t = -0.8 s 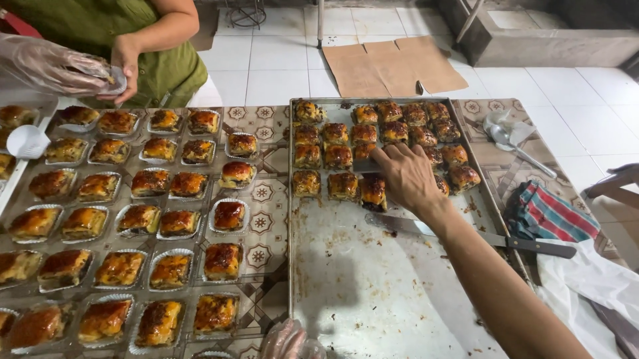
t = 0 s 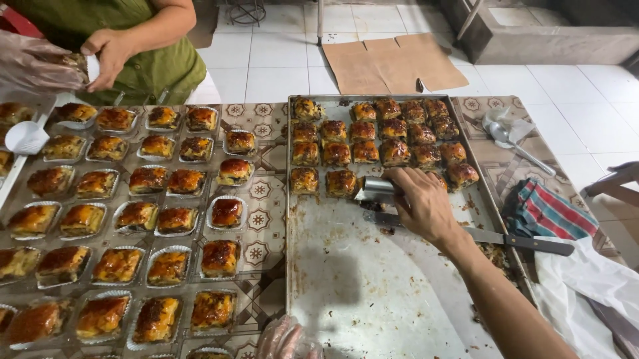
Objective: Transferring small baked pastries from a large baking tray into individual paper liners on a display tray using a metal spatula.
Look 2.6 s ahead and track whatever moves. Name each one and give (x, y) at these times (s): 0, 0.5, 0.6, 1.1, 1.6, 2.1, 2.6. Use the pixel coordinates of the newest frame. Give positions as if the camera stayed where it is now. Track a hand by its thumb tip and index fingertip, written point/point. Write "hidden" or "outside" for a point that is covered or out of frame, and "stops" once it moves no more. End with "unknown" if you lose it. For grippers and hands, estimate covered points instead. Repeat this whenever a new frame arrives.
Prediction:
metal dough scraper: (383, 192) (379, 193) (379, 194) (378, 192) (390, 220) (434, 208) (385, 199)
right hand: (398, 196)/(388, 180) (392, 194)/(383, 180) (390, 192)/(382, 180) (390, 186)/(382, 181) (405, 212)/(389, 206) (450, 207)/(435, 190) (403, 198)/(385, 190)

